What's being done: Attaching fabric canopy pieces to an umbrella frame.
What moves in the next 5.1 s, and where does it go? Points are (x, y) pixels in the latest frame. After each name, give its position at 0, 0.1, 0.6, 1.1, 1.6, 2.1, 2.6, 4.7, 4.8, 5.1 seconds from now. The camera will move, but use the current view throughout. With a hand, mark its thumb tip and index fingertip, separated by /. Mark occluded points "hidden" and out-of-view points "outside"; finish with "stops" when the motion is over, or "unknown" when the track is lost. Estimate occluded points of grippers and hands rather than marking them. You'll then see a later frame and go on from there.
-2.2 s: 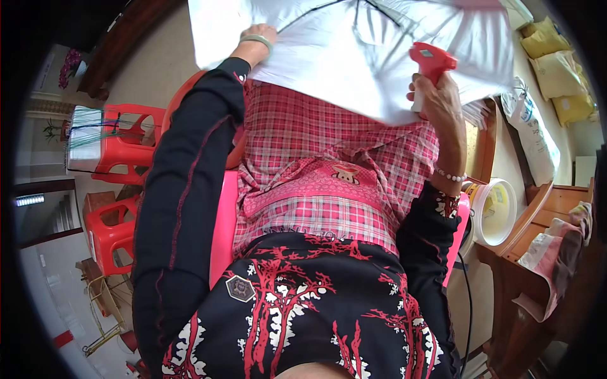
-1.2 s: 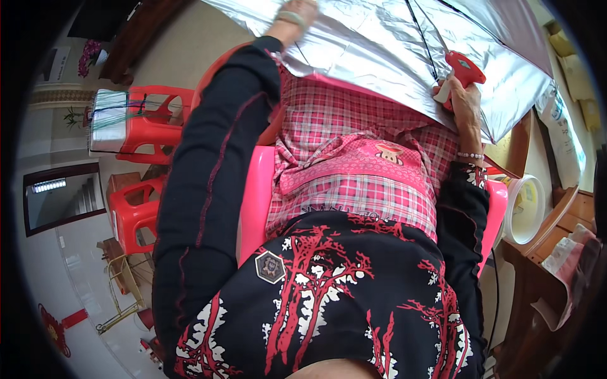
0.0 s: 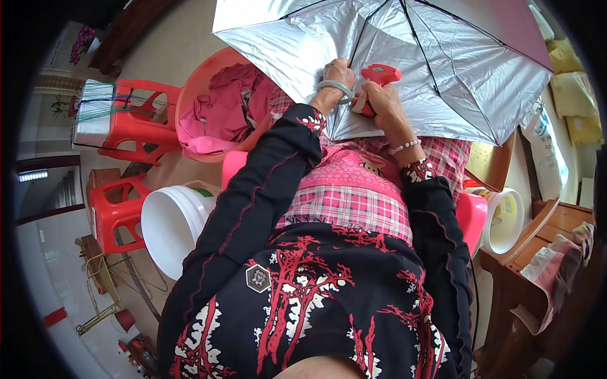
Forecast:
open umbrella with silver lining: (389, 49) (390, 50) (389, 51) (390, 51) (392, 51) (389, 34) (393, 50) stops
red tagging gun: (378, 79) (379, 80) (381, 86) (382, 83) (381, 81) (453, 61) (425, 84) (405, 87) stops
left hand: (347, 70)/(350, 70) (349, 70)/(350, 71) (355, 76)/(357, 78) (355, 76)/(358, 78) (356, 78)/(359, 82) (306, 28)/(301, 28) (367, 66)/(359, 68) (381, 77)/(383, 83) stops
right hand: (365, 84)/(364, 85) (366, 86)/(363, 85) (375, 85)/(368, 84) (373, 87)/(366, 84) (371, 87)/(364, 85) (434, 72)/(434, 70) (416, 90)/(411, 90) (398, 88)/(389, 88) stops

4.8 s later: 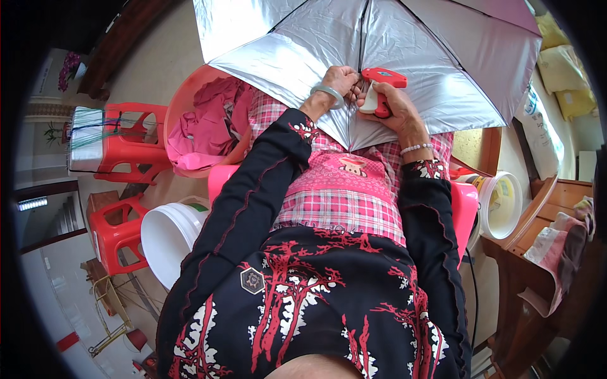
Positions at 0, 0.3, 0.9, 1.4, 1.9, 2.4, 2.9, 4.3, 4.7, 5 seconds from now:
open umbrella with silver lining: (370, 49) (372, 47) (360, 27) (370, 40) (367, 43) (366, 44) (369, 43) (369, 32) (371, 38) (367, 43)
red tagging gun: (382, 81) (382, 79) (429, 54) (407, 72) (370, 78) (368, 87) (369, 88) (417, 59) (402, 76) (378, 76)
left hand: (359, 76)/(362, 81) (360, 76)/(362, 81) (263, 31)/(259, 30) (352, 65)/(343, 64) (336, 76)/(339, 79) (340, 80)/(344, 85) (343, 81)/(346, 85) (360, 60)/(346, 61) (350, 65)/(346, 66) (339, 69)/(338, 71)
right hand: (375, 84)/(366, 85) (374, 86)/(367, 87) (415, 68)/(416, 68) (392, 78)/(393, 79) (354, 86)/(352, 87) (356, 89)/(350, 89) (363, 88)/(353, 89) (402, 67)/(399, 71) (389, 79)/(385, 81) (364, 85)/(362, 86)

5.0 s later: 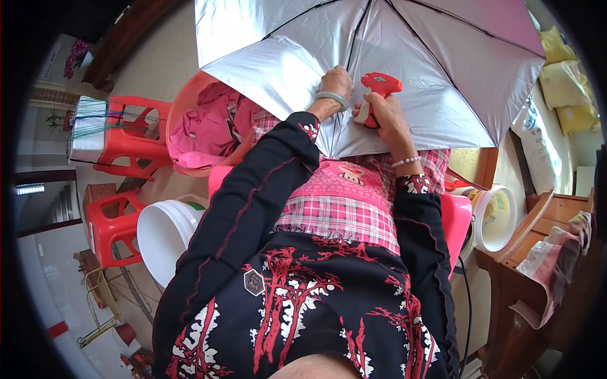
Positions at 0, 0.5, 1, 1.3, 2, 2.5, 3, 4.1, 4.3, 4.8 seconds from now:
open umbrella with silver lining: (372, 53) (373, 54) (372, 52) (371, 54) (370, 49) (373, 37) (381, 45) (381, 52) stops
red tagging gun: (380, 86) (372, 93) (375, 97) (375, 98) (386, 84) (409, 73) (414, 83) (375, 96) stops
left hand: (343, 77)/(341, 79) (344, 88)/(347, 90) (349, 92)/(353, 95) (349, 91)/(352, 95) (343, 86)/(347, 90) (307, 43)/(303, 41) (366, 73)/(360, 70) (346, 88)/(349, 95) stops
right hand: (367, 94)/(364, 95) (358, 101)/(355, 103) (371, 96)/(362, 97) (368, 99)/(360, 101) (375, 93)/(371, 95) (395, 83)/(394, 83) (400, 85)/(397, 88) (362, 99)/(357, 99) (370, 96)/(361, 97) (369, 99)/(359, 98)

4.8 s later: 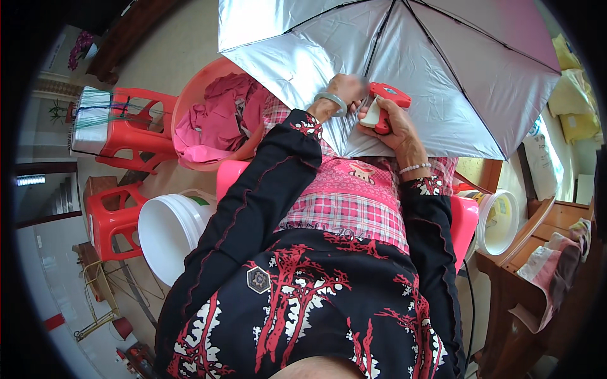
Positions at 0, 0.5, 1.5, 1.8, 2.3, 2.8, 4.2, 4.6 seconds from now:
open umbrella with silver lining: (393, 55) (393, 56) (387, 51) (384, 46) (383, 28) (390, 31) (389, 37) (390, 36)
red tagging gun: (387, 99) (386, 95) (433, 79) (422, 77) (413, 47) (406, 28) (394, 37) (401, 36)
left hand: (360, 87)/(362, 94) (362, 89)/(365, 96) (345, 63)/(335, 61) (362, 76)/(349, 73) (362, 48)/(351, 45) (371, 35)/(366, 35) (373, 35)/(374, 33) (372, 34)/(372, 31)
right hand: (380, 99)/(369, 98) (376, 99)/(369, 100) (416, 85)/(413, 85) (407, 86)/(406, 87) (415, 63)/(420, 57) (394, 29)/(391, 33) (385, 37)/(380, 39) (394, 36)/(387, 38)

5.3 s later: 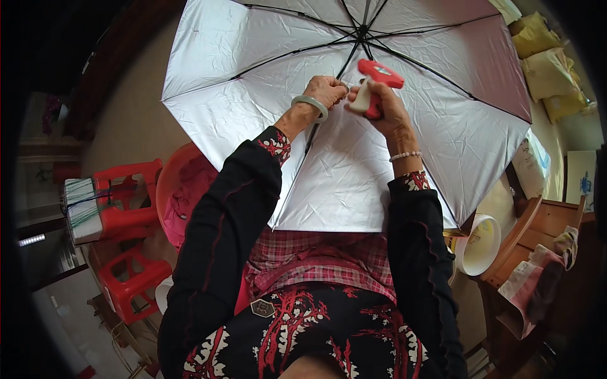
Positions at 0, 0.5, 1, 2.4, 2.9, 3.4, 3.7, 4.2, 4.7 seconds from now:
red tagging gun: (378, 77) (406, 76) (541, 230) (376, 254) (381, 250) (381, 254) (381, 254) (329, 196) (332, 193)
clear plastic fastener strip: hidden hidden hidden hidden (435, 175) (467, 176) (527, 186) (464, 157) (411, 140)
left hand: (350, 89)/(348, 91) (380, 87)/(383, 87) (381, 195)/(384, 192) (383, 273)/(391, 256) (388, 271)/(393, 255) (389, 275)/(398, 256) (394, 281)/(410, 253) (343, 207)/(344, 177) (345, 206)/(344, 174)
right hand: (373, 83)/(362, 81) (401, 84)/(393, 84) (541, 218)/(541, 215) (458, 173)/(457, 173) (440, 180)/(439, 178) (463, 186)/(461, 184) (524, 186)/(521, 173) (439, 160)/(438, 153) (376, 151)/(392, 152)

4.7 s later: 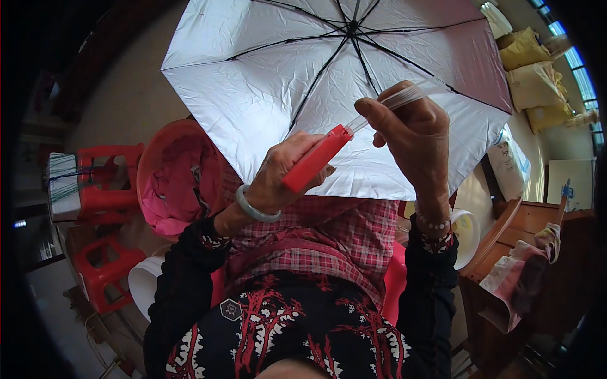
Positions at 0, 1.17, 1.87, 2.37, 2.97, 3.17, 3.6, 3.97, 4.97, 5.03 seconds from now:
red tagging gun: (318, 158) (303, 150) (408, 61) (375, 79) (350, 80) (351, 82) (352, 84) (348, 83) (365, 80) (367, 82)
clear plastic fastener strip: (395, 100) (356, 106) (396, 28) (371, 58) (340, 70) (337, 69) (336, 70) (333, 73) (351, 70) (353, 75)
left hand: (329, 172)/(330, 140) (325, 162)/(320, 135) (306, 95)/(300, 87) (322, 85)/(316, 85) (322, 75)/(322, 76) (323, 76)/(322, 73) (325, 77)/(323, 77) (325, 78)/(325, 77) (324, 68)/(318, 65) (338, 84)/(332, 82)
right hand: (363, 109)/(377, 113) (337, 130)/(346, 118) (398, 74)/(395, 72) (364, 86)/(360, 86) (336, 86)/(334, 86) (339, 85)/(335, 85) (347, 82)/(340, 81) (341, 81)/(333, 80) (353, 82)/(348, 82) (353, 84)/(349, 84)

